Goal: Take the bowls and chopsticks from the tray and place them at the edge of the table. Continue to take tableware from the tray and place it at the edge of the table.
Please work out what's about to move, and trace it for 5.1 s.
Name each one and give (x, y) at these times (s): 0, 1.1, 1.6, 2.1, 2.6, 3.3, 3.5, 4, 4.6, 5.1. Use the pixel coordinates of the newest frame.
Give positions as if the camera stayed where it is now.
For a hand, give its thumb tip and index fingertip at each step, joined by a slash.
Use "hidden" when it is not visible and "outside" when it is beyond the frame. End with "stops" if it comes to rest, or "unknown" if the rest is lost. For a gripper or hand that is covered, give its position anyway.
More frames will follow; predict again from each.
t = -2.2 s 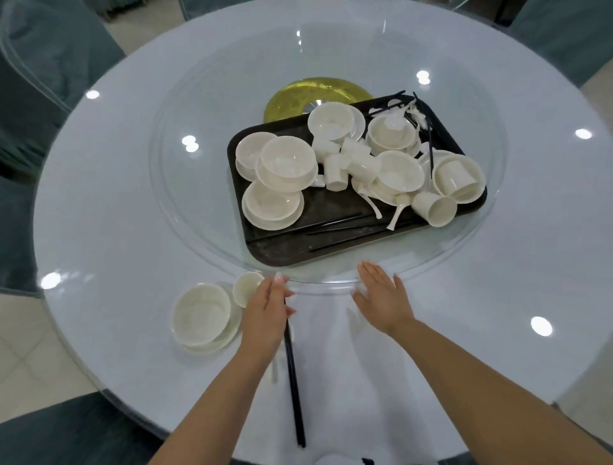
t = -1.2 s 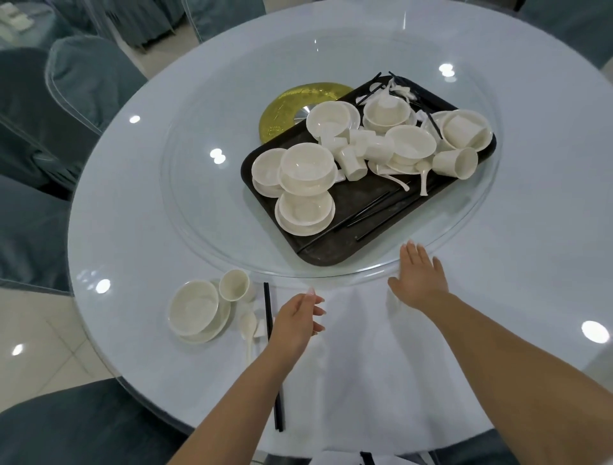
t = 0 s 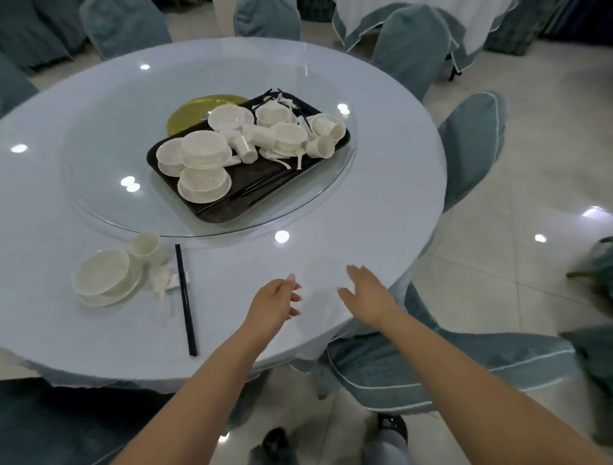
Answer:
round glass turntable: (206, 139) (206, 139) (206, 139) (206, 139) (206, 139) (206, 139) (226, 135) (231, 131) (237, 134) (240, 130)
left hand: (289, 272)/(300, 285) (419, 224)/(429, 236) (464, 199)/(470, 208) (478, 176)/(481, 185) (405, 170)/(411, 177) (352, 177)/(356, 187) (346, 171)/(350, 180) (347, 169)/(351, 178) (322, 173)/(326, 180) (297, 173)/(284, 179)
right hand: (339, 285)/(349, 264) (461, 245)/(450, 230) (507, 200)/(488, 191) (533, 156)/(509, 150) (448, 151)/(429, 149) (362, 172)/(345, 159) (366, 170)/(347, 157) (366, 159)/(351, 143) (346, 173)/(331, 162) (354, 162)/(340, 142)

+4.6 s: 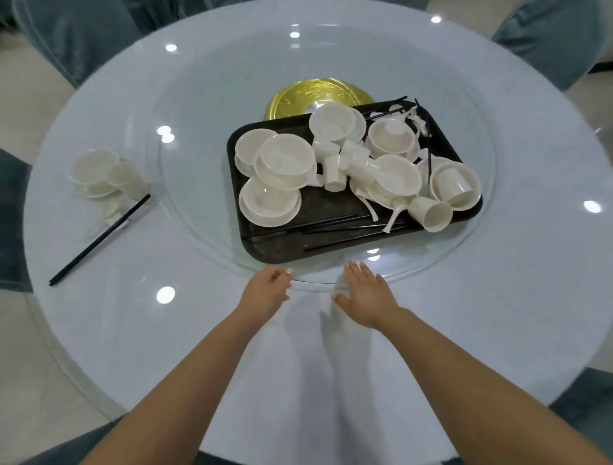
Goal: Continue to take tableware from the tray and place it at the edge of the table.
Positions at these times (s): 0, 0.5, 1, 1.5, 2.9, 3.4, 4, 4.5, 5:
white bowl with saucer: (269, 201) (269, 201) (269, 201) (365, 182) (271, 271) (244, 315) (251, 308) stops
pair of black chopsticks: (311, 226) (311, 226) (311, 226) (311, 226) (311, 226) (311, 226) (365, 225) (371, 219) (357, 231)
left hand: (287, 267)/(289, 277) (272, 239)/(264, 230) (302, 228)/(286, 222) (311, 219)/(296, 210) (243, 298)/(250, 307) (224, 341)/(214, 329) (244, 273)/(241, 260) (278, 266)/(263, 251) (299, 269)/(304, 267)
right hand: (335, 292)/(347, 261) (374, 289)/(392, 251) (397, 273)/(420, 239) (403, 277)/(419, 241) (294, 285)/(291, 285) (264, 326)/(260, 321) (366, 227)/(370, 237) (369, 229)/(377, 231) (343, 239)/(345, 247)

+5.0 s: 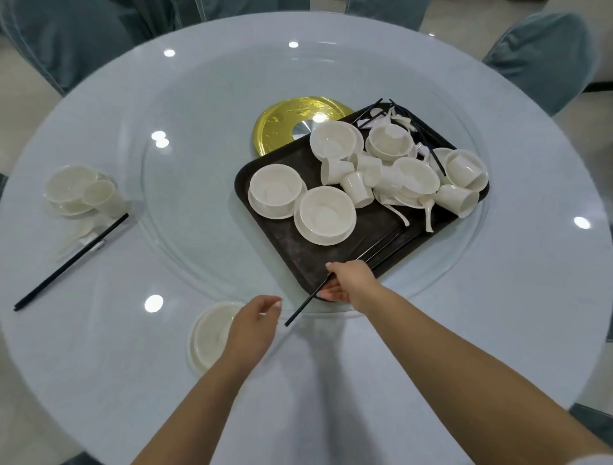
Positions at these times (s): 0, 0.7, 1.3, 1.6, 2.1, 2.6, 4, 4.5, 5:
pair of black chopsticks: (326, 282) (302, 292) (295, 294) (295, 299) (314, 304) (297, 320) (280, 338) (309, 347) (324, 335)
left hand: (276, 301)/(282, 298) (295, 306)/(304, 312) (289, 304)/(295, 308) (287, 309)/(297, 313) (302, 322)/(313, 325) (295, 344)/(307, 342) (285, 347)/(298, 345) (309, 375)/(322, 372) (317, 367)/(330, 366)
right hand: (325, 268)/(326, 277) (362, 263)/(359, 277) (364, 257)/(363, 260) (351, 273)/(347, 280) (305, 357)/(298, 363) (304, 364)/(303, 377) (297, 385)/(275, 376) (312, 318)/(314, 335) (314, 324)/(317, 338)

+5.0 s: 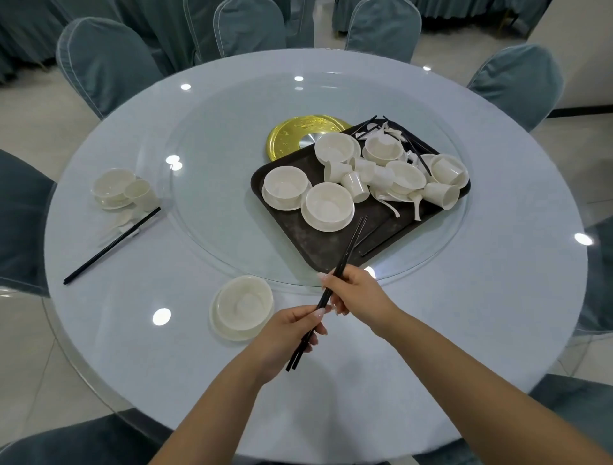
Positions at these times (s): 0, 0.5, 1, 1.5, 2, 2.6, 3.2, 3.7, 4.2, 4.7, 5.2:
pair of black chopsticks: (328, 294) (382, 246) (388, 183) (392, 182) (369, 235) (351, 321) (336, 328) (349, 312) (342, 252) (373, 242) (395, 244)
small white cup: (382, 178) (382, 178) (382, 178) (378, 179) (340, 224) (297, 300) (293, 302) (294, 297) (292, 293) stops
left hand: (322, 307)/(332, 307) (323, 296)/(327, 301) (326, 260)/(334, 263) (320, 257)/(327, 260) (322, 277)/(312, 259) (284, 310)/(288, 320) (284, 312)/(291, 318) (274, 295)/(278, 313) (322, 272)/(337, 287) (344, 272)/(353, 280) (330, 264)/(337, 267)
right hand: (319, 273)/(322, 285) (375, 227)/(367, 237) (371, 183)/(379, 168) (374, 182)/(380, 173) (335, 216)/(343, 226) (313, 286)/(317, 301) (312, 311)/(308, 313) (333, 283)/(332, 292) (337, 227)/(330, 241) (361, 240)/(352, 249) (381, 246)/(375, 246)

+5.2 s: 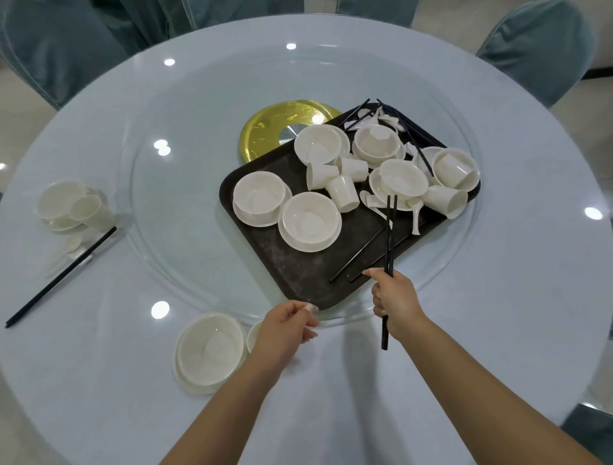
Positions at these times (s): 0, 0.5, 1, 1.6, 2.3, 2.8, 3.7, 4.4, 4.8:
pair of black chopsticks: (389, 272) (403, 243) (385, 199) (374, 197) (390, 241) (348, 342) (328, 420) (311, 417) (311, 413)
white chopstick rest: (376, 202) (376, 202) (376, 202) (372, 200) (342, 260) (300, 375) (285, 386) (286, 377) (280, 373)
left hand: (308, 305)/(316, 308) (304, 295)/(314, 299) (311, 276)/(321, 280) (297, 295)/(309, 291) (317, 290)/(329, 298) (293, 378)/(293, 376) (279, 394)/(271, 378) (281, 390)/(274, 374) (271, 387)/(274, 373)
right hand: (372, 276)/(364, 274) (382, 247)/(380, 251) (376, 205)/(372, 197) (373, 201)/(374, 201) (350, 257)/(352, 244) (318, 365)/(319, 363) (317, 425)/(316, 433) (302, 427)/(311, 428) (306, 418)/(311, 420)

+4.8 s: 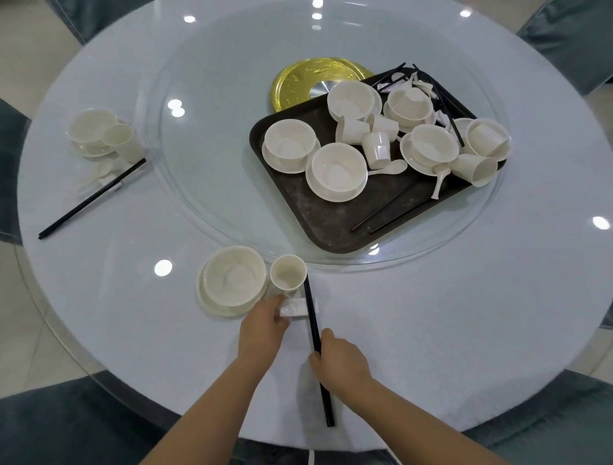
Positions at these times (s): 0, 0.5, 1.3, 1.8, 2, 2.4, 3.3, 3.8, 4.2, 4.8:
white soup spoon: (390, 168) (390, 168) (391, 165) (392, 185) (393, 209) (355, 294) (298, 325) (292, 327) (291, 331) hidden
left hand: (288, 317)/(292, 305) (279, 331)/(266, 310) (285, 323)/(277, 333) (284, 323)/(278, 331) (282, 322)/(278, 329) (282, 311)/(278, 295) (288, 320)/(281, 314) (286, 323)/(281, 314) (269, 329)/(273, 321) (197, 309)/(179, 303)
right hand: (317, 347)/(323, 348) (320, 330)/(336, 339) (382, 186)/(381, 173) (391, 189)/(392, 187) (394, 213)/(394, 214) (354, 299)/(351, 298) (306, 359)/(297, 331) (305, 361)/(293, 325) (314, 340)/(302, 314) (261, 322)/(247, 294)

